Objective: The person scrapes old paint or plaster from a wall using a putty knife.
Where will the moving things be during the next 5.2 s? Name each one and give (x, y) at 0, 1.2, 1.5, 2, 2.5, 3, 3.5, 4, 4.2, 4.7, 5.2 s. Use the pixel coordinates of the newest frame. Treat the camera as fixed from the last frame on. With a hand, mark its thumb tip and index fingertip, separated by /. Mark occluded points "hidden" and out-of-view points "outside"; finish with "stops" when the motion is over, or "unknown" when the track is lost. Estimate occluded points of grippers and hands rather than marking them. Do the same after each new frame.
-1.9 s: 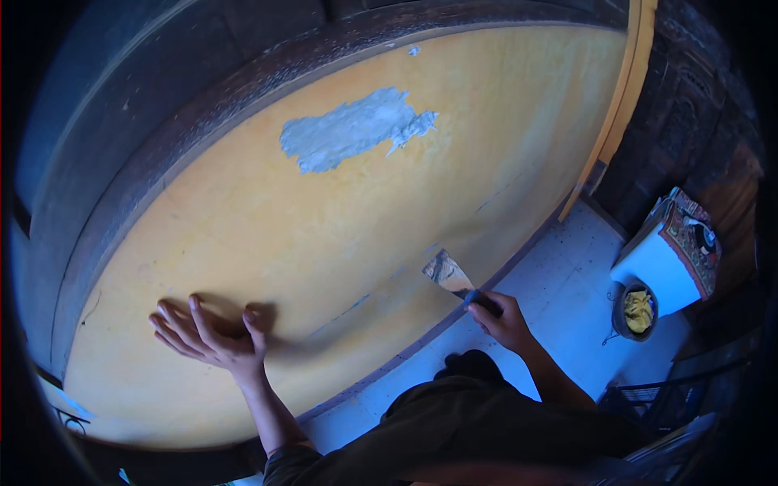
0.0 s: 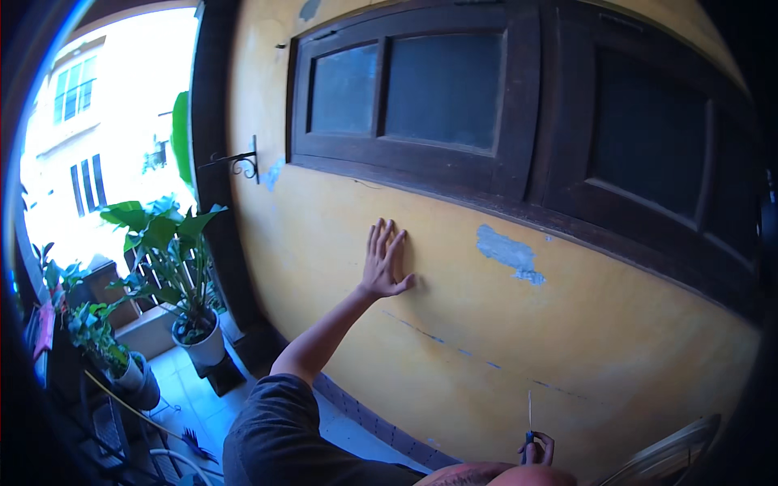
putty knife with blue and black handle: (530, 431) (517, 342) (504, 324) (493, 314) (490, 308) (486, 303) (485, 303) (486, 302) (485, 298) (483, 303) (479, 300)
left hand: (415, 274)/(401, 230) (404, 280)/(398, 247) (403, 285)/(398, 254) stops
right hand: (531, 442)/(536, 434) (508, 371)/(522, 351) (501, 349)/(508, 324) (489, 336)/(493, 311) (484, 332)/(488, 304) (479, 327)/(485, 301) (476, 325)/(485, 299) (477, 324)/(486, 299) (477, 322)/(486, 295) (475, 325)/(483, 300) (471, 323)/(480, 298)

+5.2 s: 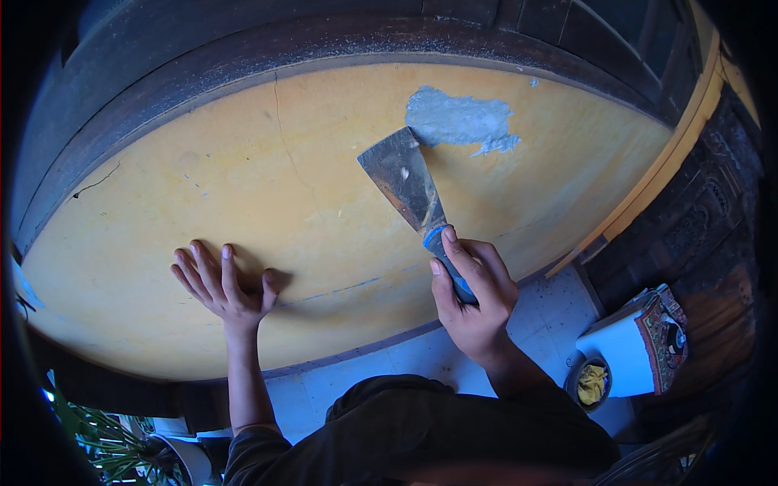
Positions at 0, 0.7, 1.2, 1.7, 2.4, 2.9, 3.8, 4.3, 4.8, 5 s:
putty knife with blue and black handle: (430, 224) (431, 226) (426, 222) (430, 227) (436, 226) (433, 216) (435, 233) (461, 247) (494, 264) (508, 271)
right hand: (436, 259)/(446, 225) (431, 260)/(444, 229) (428, 257)/(438, 224) (433, 261)/(445, 229) (438, 259)/(450, 224) (437, 253)/(448, 220) (440, 268)/(447, 235) (463, 277)/(482, 250) (498, 289)/(511, 277) (510, 294)/(521, 282)

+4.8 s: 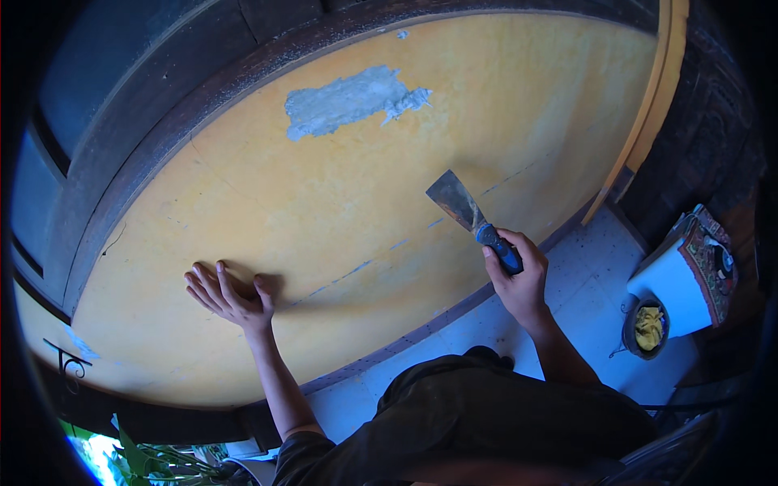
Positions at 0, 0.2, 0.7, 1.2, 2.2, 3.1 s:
putty knife with blue and black handle: (477, 224) (496, 227) (546, 246) (564, 246) (399, 172) (386, 188)
left hand: (254, 275)/(216, 261) (255, 280)/(210, 266) (335, 163)/(280, 119) (336, 166)/(280, 125) (270, 289)/(236, 282) (273, 298)/(238, 291)
right hand: (488, 249)/(498, 232) (505, 251)/(513, 235) (558, 266)/(561, 253) (575, 264)/(577, 253) (437, 202)/(420, 172) (415, 224)/(392, 191)

